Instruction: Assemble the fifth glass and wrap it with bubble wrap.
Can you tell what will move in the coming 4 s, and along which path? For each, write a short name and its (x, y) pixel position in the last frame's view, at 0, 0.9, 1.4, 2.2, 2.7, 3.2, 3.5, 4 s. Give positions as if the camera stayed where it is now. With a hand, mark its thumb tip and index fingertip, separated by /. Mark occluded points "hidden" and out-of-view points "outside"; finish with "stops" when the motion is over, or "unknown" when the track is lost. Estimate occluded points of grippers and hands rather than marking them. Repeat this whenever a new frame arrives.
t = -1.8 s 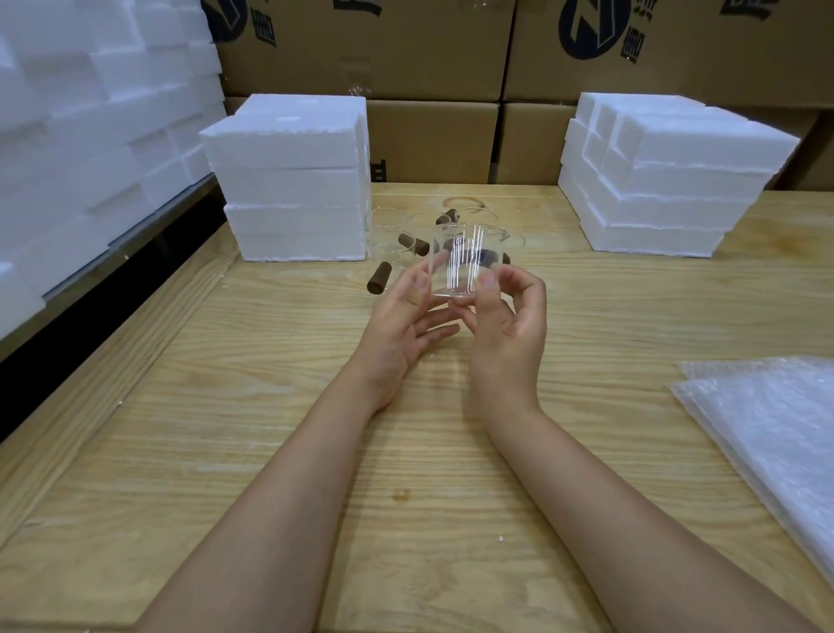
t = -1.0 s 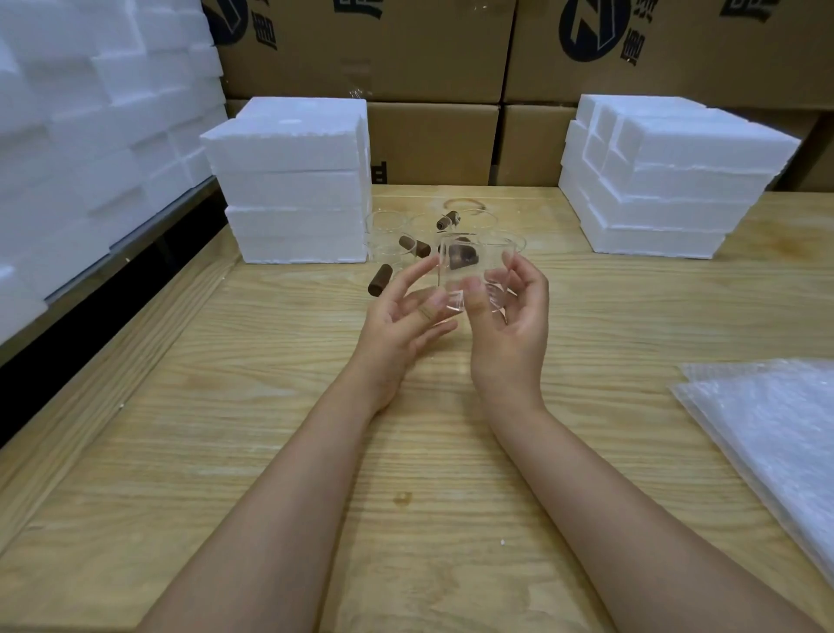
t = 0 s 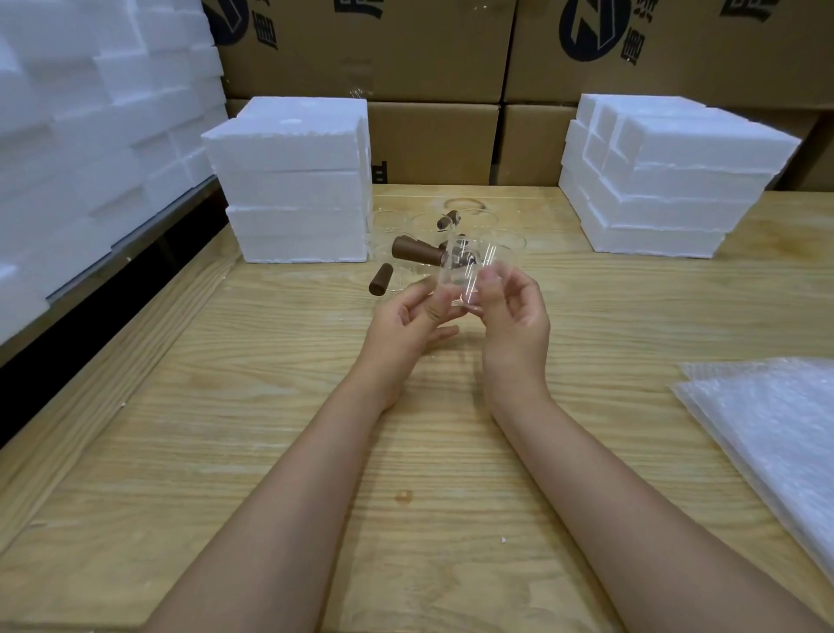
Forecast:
glass cup with wooden handle: (472, 273) (467, 279) (465, 281) (453, 294) (436, 297) (462, 302) (457, 306) (437, 310)
left hand: (455, 291)/(465, 279) (468, 314)/(459, 279) (457, 300)/(458, 283) (459, 309)/(439, 268) (453, 288)/(446, 289) (484, 334)/(461, 274) (473, 333)/(452, 275) (425, 273)/(446, 296)
right hand: (475, 271)/(485, 264) (471, 274)/(495, 263) (495, 269)/(464, 276) (478, 277)/(468, 261) (528, 268)/(497, 272) (533, 274)/(514, 297) (529, 270)/(513, 296) (450, 287)/(466, 288)

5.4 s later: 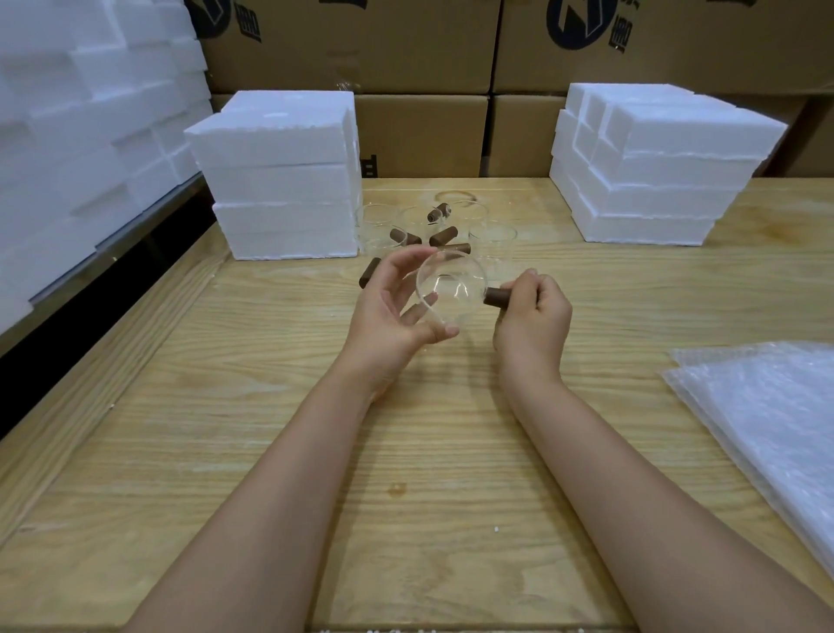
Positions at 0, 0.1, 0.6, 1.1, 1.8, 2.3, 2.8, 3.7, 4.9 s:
glass cup with wooden handle: (451, 287) (456, 293) (441, 293) (426, 307) (441, 289) (453, 295) (447, 305) (454, 302) (452, 323)
left hand: (459, 335)/(436, 258) (461, 336)/(441, 261) (435, 306)/(422, 254) (399, 276)/(437, 281) (437, 300)/(418, 266) (472, 334)/(441, 261) (455, 342)/(434, 276) (470, 340)/(435, 274) (468, 348)/(443, 282)
right hand: (528, 269)/(499, 291) (528, 276)/(504, 292) (466, 264)/(491, 273) (438, 282)/(434, 257) (478, 271)/(488, 271) (500, 284)/(493, 288) (494, 293)/(495, 276) (516, 261)/(505, 273) (498, 278)/(493, 297)

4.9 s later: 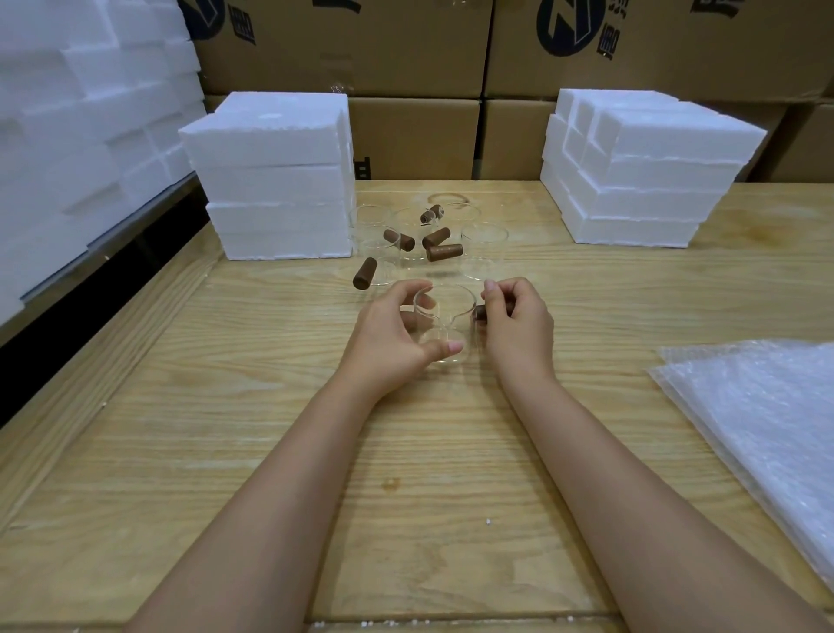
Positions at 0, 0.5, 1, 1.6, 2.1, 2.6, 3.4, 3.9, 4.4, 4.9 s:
glass cup with wooden handle: (444, 321) (452, 328) (457, 334) (469, 348) (470, 353) (470, 353) (469, 355) (509, 381) (475, 298) (497, 303)
bubble wrap bag: (766, 424) (766, 424) (743, 411) (499, 226) (489, 277) (493, 283) (497, 279) (496, 284) (490, 287) (505, 299)
left hand: (461, 346)/(436, 281) (468, 356)/(442, 291) (472, 366)/(451, 298) (481, 387)/(475, 312) (441, 285)/(396, 261) (481, 317)/(474, 319) (429, 283)/(420, 235) (439, 298)/(426, 238) (430, 308)/(443, 233) (490, 321)/(518, 242)
right hand: (490, 278)/(485, 296) (665, 283)/(703, 316) (731, 396)/(729, 401) (594, 255)/(562, 247) (595, 265)/(576, 255) (574, 248)/(557, 236) (520, 356)/(524, 363) (578, 360)/(543, 347) (532, 310)/(527, 288) (522, 299)/(525, 282)

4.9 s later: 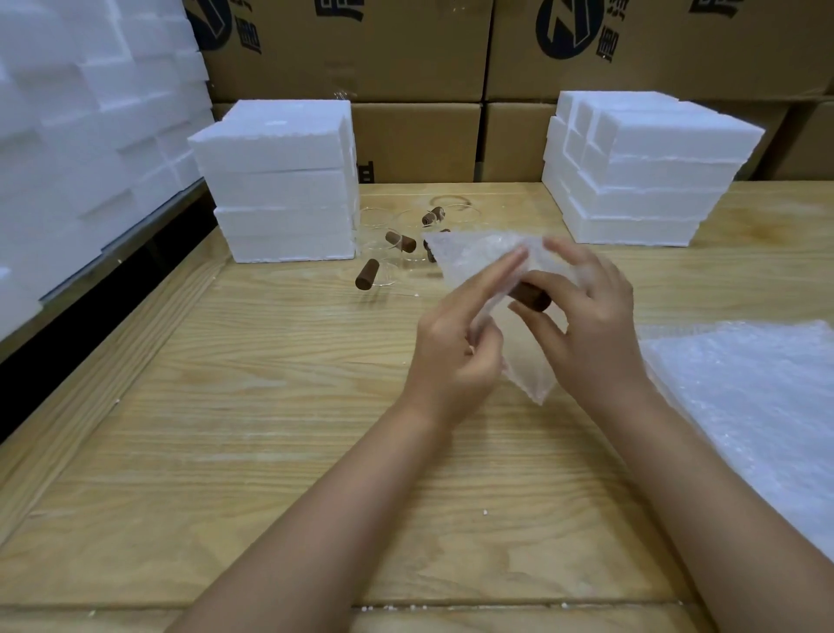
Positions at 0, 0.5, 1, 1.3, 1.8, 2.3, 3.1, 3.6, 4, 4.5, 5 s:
glass cup with wooden handle: (493, 300) (511, 293) (488, 302) (469, 302) (461, 289) (441, 285) (420, 280) (463, 298) (467, 323) (472, 333) (454, 325)
bubble wrap bag: (493, 294) (522, 297) (519, 277) (508, 286) (500, 299) (483, 303) (494, 255) (508, 257) (495, 272) (494, 314) (454, 321)
left hand: (486, 318)/(512, 241) (428, 270)/(425, 250) (488, 294)/(472, 271) (481, 282)/(464, 264) (478, 283)/(464, 266) (477, 276)/(474, 269) (465, 278)/(466, 268) (439, 269)/(457, 276) (466, 295)/(483, 290) (481, 317)/(485, 283) (438, 320)/(456, 286)
right hand: (518, 297)/(522, 281) (558, 289)/(558, 282) (529, 293)/(529, 282) (491, 306)/(498, 314) (495, 327)/(493, 334) (497, 328)/(494, 333) (529, 264)/(520, 262) (557, 237)/(545, 245) (494, 281)/(493, 273) (487, 333)/(486, 319) (461, 308)/(448, 280)

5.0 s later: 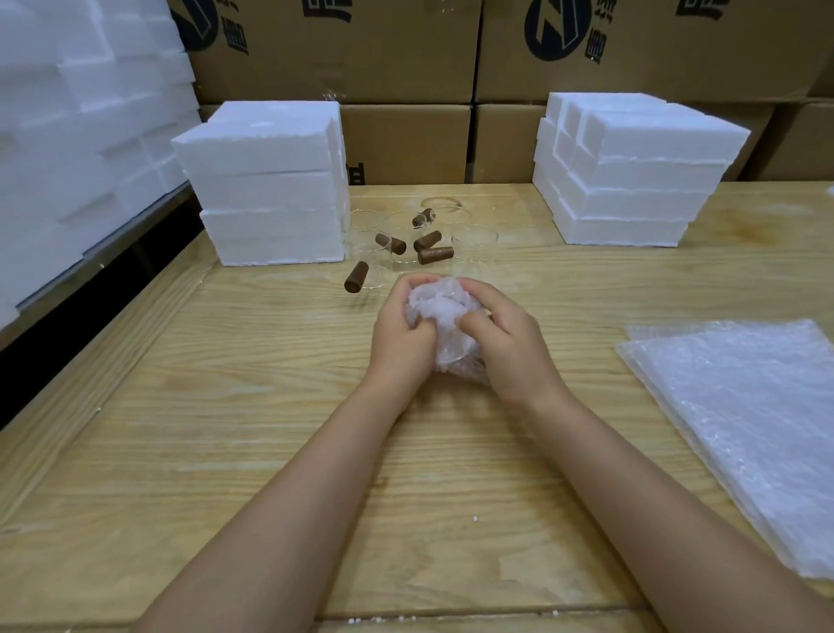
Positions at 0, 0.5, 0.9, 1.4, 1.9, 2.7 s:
glass cup with wooden handle: (443, 329) (454, 328) (468, 332) (439, 318) (425, 316) (450, 294)
bubble wrap bag: (444, 324) (455, 321) (469, 326) (439, 313) (429, 314) (455, 293)
left hand: (428, 323)/(446, 288) (450, 337)/(458, 285) (466, 351)/(481, 289) (430, 330)/(449, 277) (413, 318)/(424, 276) (448, 289)/(452, 286)
right hand: (450, 312)/(437, 283) (428, 305)/(457, 275) (475, 309)/(476, 280) (443, 322)/(447, 264) (446, 327)/(462, 274) (511, 271)/(509, 277)

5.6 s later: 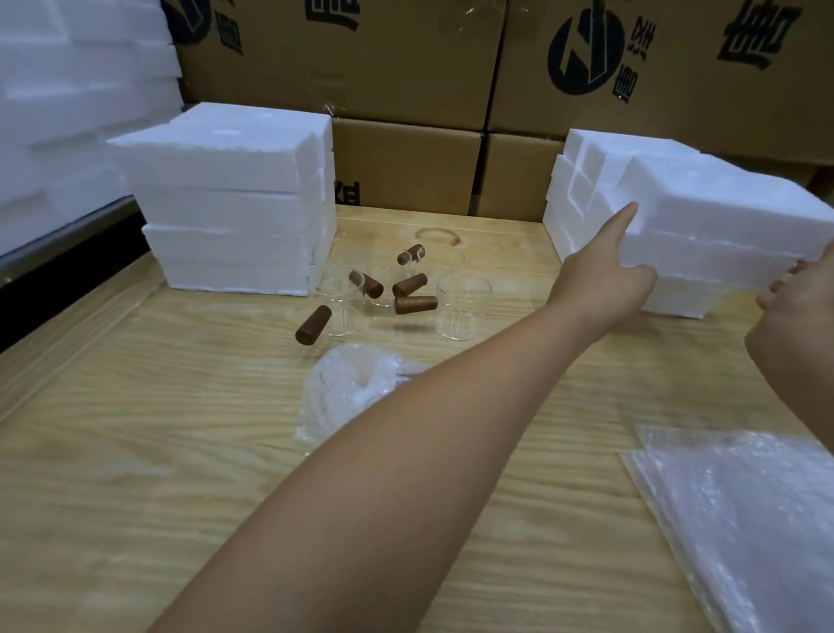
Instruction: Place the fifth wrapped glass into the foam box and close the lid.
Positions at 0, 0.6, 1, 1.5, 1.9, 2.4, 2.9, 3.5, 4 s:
glass cup with wooden handle: (349, 388) (349, 388) (349, 388) (349, 388) (349, 388) (350, 380) (388, 338) (393, 365) (402, 369)
bubble wrap bag: (352, 385) (352, 385) (352, 385) (352, 385) (352, 385) (355, 379) (390, 341) (397, 369) (409, 374)
white foam box tray: hidden (634, 340) (629, 352) (473, 515) (434, 499) stops
white foam box tray: hidden (625, 430) (593, 466) stops

